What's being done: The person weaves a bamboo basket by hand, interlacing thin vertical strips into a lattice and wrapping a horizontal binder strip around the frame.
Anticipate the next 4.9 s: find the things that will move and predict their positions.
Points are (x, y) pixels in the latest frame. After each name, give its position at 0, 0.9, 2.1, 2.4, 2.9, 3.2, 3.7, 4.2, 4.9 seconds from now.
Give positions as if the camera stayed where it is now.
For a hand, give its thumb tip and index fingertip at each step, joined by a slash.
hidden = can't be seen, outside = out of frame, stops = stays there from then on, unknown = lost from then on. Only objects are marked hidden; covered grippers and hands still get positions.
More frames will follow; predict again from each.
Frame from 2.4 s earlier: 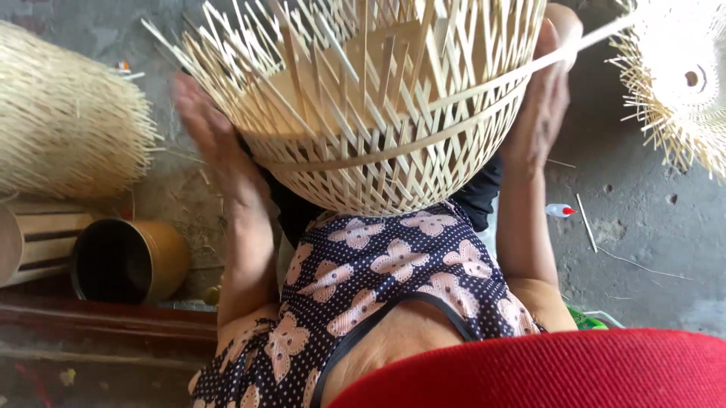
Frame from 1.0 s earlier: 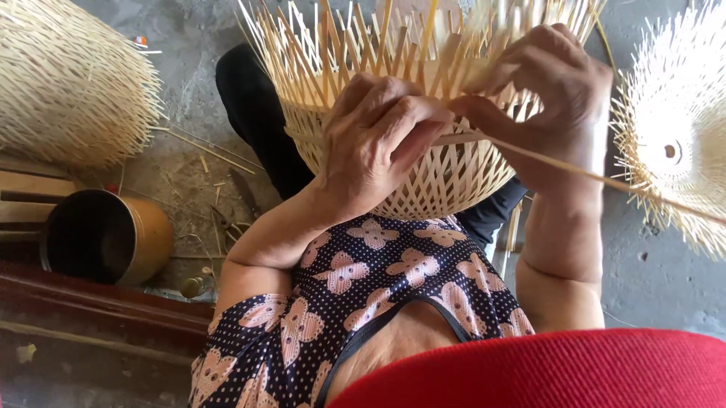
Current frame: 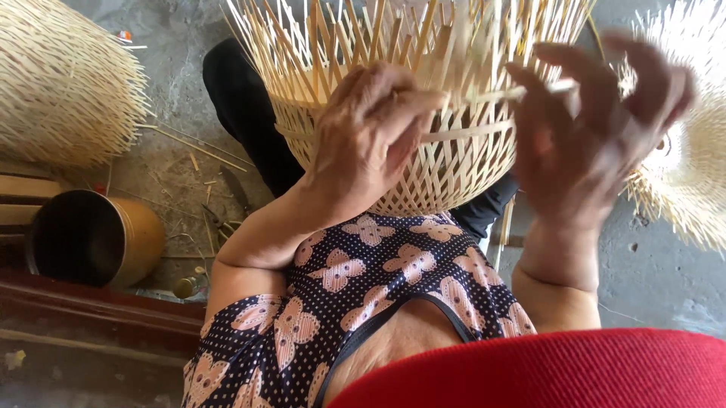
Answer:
bowl-shaped woven bamboo basket: (408, 96) (401, 97) (406, 94) (404, 94) (409, 93) (404, 92) (414, 94) (390, 117) (407, 112)
long thin bamboo binder strip: (522, 92) (554, 74) (589, 154) (583, 156) (522, 77) (514, 69) (508, 80) (444, 156) (491, 127)
left hand: (430, 108)/(434, 97) (454, 108)/(464, 73) (465, 111)/(454, 106) (474, 120)/(453, 110) (459, 103)/(457, 92) (470, 83)/(452, 87) (428, 86)/(423, 63) (235, 105)/(228, 89) (356, 95)/(323, 52)
right hand: (516, 81)/(518, 83) (551, 96)/(553, 93) (475, 93)/(499, 76) (473, 94)/(491, 77) (510, 96)/(520, 85) (525, 73)/(526, 62) (521, 76)/(527, 75) (447, 160)/(468, 160) (504, 129)/(513, 135)

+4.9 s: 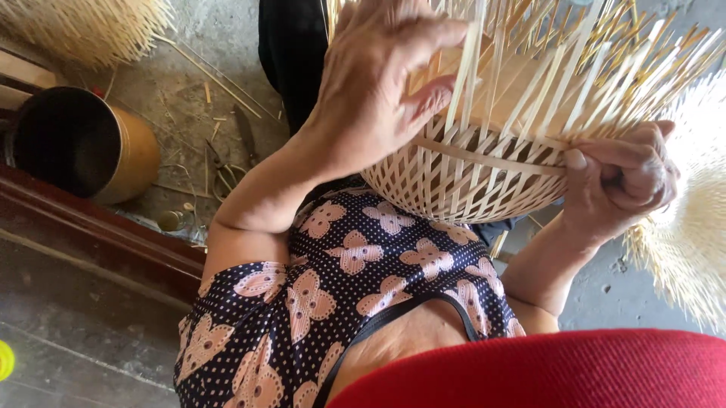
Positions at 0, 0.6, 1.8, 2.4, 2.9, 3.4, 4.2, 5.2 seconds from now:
bowl-shaped woven bamboo basket: (493, 108) (482, 105) (472, 114) (502, 111) (506, 104) (496, 103) (471, 109) (467, 113)
long thin bamboo binder strip: (561, 145) (558, 138) (561, 133) (554, 132) (546, 129) (543, 125) (570, 117) (562, 124)
left hand: (455, 75)/(450, 19) (444, 81)/(427, 43) (478, 89)/outside (496, 88)/(514, 53) (525, 67)/(542, 41) (529, 71)/(554, 26) (379, 196)/(368, 106) (387, 221)/(360, 120)
right hand: (576, 150)/(583, 158) (571, 140)/(584, 149) (567, 134)/(582, 142) (560, 131)/(574, 140) (551, 128)/(570, 132) (552, 125)/(568, 131) (580, 121)/(595, 124) (572, 127)/(587, 131)

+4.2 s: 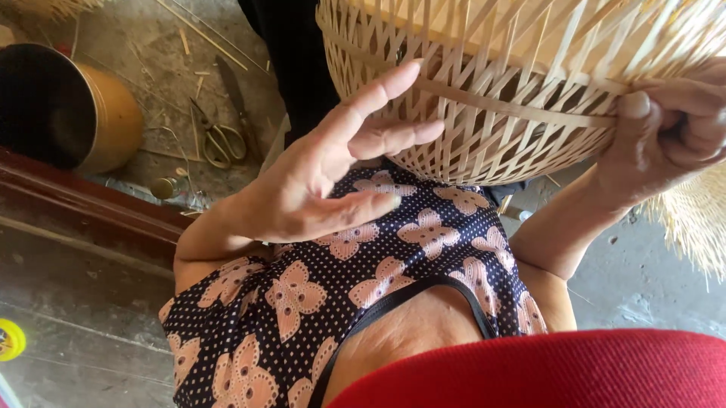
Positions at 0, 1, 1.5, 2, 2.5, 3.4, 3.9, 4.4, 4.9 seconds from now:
bowl-shaped woven bamboo basket: (493, 74) (488, 79) (515, 71) (510, 56) (520, 54) (531, 52) (520, 52) (520, 47) (504, 57)
long thin bamboo binder strip: (613, 88) (602, 96) (593, 99) (677, 152) (695, 160) (678, 204) (674, 199) (687, 111) (600, 81)
left hand: (393, 191)/(384, 81) (401, 220)/(376, 105) (527, 131)/(581, 94) (569, 101)/(570, 87) (570, 99)/(563, 100) (572, 106)/(557, 104) (572, 122)/(559, 104) (565, 95)/(585, 86) (566, 57)/(575, 42)
right hand: (626, 94)/(641, 97) (615, 101)/(629, 105) (597, 106)/(610, 107) (595, 103)/(648, 74) (595, 88)/(652, 64) (572, 85)/outside (596, 97)/(638, 71) (619, 120)/(635, 119) (618, 79)/(643, 83)

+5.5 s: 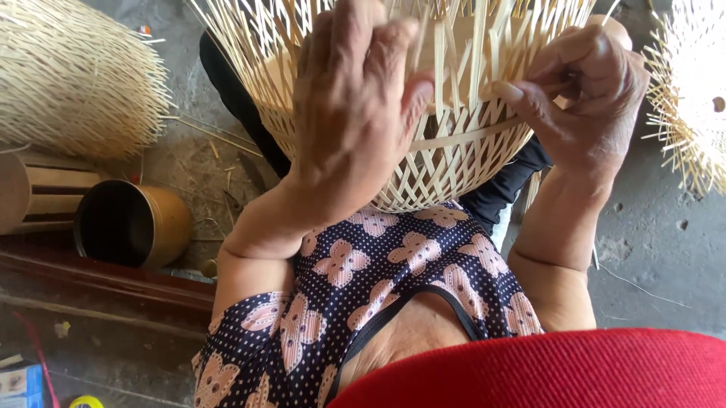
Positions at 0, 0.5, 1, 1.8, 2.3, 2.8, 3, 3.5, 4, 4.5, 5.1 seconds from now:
long thin bamboo binder strip: (499, 91) (496, 91) (501, 94) (588, 72) (587, 119) (572, 128) (563, 148) (539, 166) (565, 228) (582, 86) (510, 92)
left hand: (423, 59)/(404, 29) (451, 61)/(438, 48) (467, 75)/(464, 18) (224, 111)/(155, 48) (245, 77)/(227, 49) (446, 123)/(446, 98) (445, 120)/(431, 111) (452, 121)/(429, 108) (457, 133)/(434, 120) (432, 117)/(433, 97) (430, 73)/(410, 91)
right hand: (501, 88)/(543, 79) (498, 91)/(541, 87) (493, 91)/(537, 83) (618, 81)/(620, 52) (594, 103)/(638, 50) (469, 93)/(505, 41) (479, 99)/(524, 56) (461, 100)/(480, 67) (445, 111)/(467, 91) (461, 118)/(459, 103) (522, 78)/(532, 80)

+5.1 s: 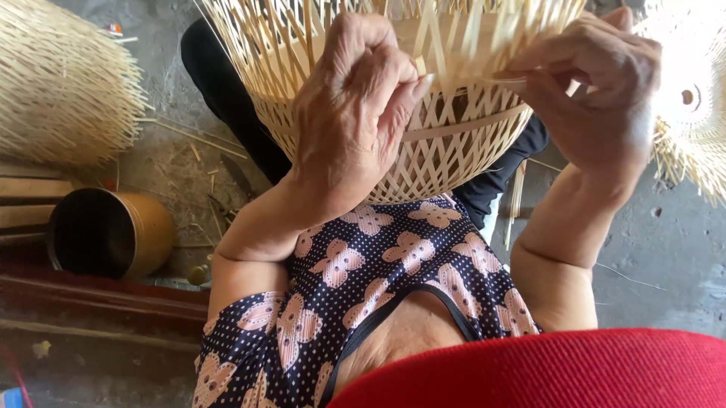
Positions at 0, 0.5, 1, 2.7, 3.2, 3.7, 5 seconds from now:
bowl-shaped woven bamboo basket: (397, 85) (394, 83) (397, 84) (392, 93) (392, 87) (386, 87) (382, 87)
long thin bamboo binder strip: (499, 79) (498, 71) (493, 60) (493, 72) (490, 71) (477, 63) (549, 46)
left hand: (419, 61)/(400, 80) (459, 79)/(448, 50) (463, 46)/(447, 6) unknown
right hand: (511, 64)/(520, 67) (508, 66)/(520, 69) (502, 67)/(517, 66) (501, 68)/(520, 66) (495, 72)/(516, 62) (488, 65)/(514, 60) (571, 46)/(575, 16)

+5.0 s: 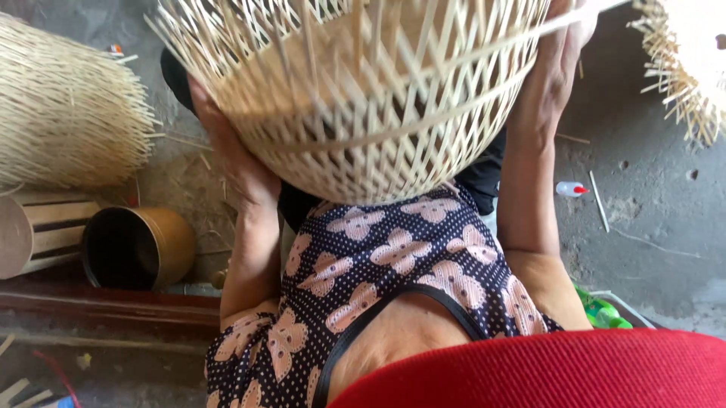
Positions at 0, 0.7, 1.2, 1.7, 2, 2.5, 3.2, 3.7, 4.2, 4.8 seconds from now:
long thin bamboo binder strip: (533, 32) (500, 79) (535, 106) (535, 126) (497, 144) (460, 55) (460, 76) (456, 68) stops
left hand: (212, 126)/(191, 81) (372, 120)/(355, 99) (393, 110)/(371, 93) (395, 107)/(373, 93) (399, 114)/(372, 100) (388, 102)/(370, 92) (378, 74)/(357, 83) (369, 63)/(352, 52) (393, 65)/(366, 35) (393, 50)/outside
right hand: (561, 27)/outside (450, 69)/(450, 57) (433, 79)/(454, 51) (404, 107)/(435, 69) (395, 107)/(428, 78) (402, 107)/(412, 96) (477, 64)/(495, 71) (468, 63)/(499, 55) (466, 67)/(499, 56) (451, 66)/(490, 58)

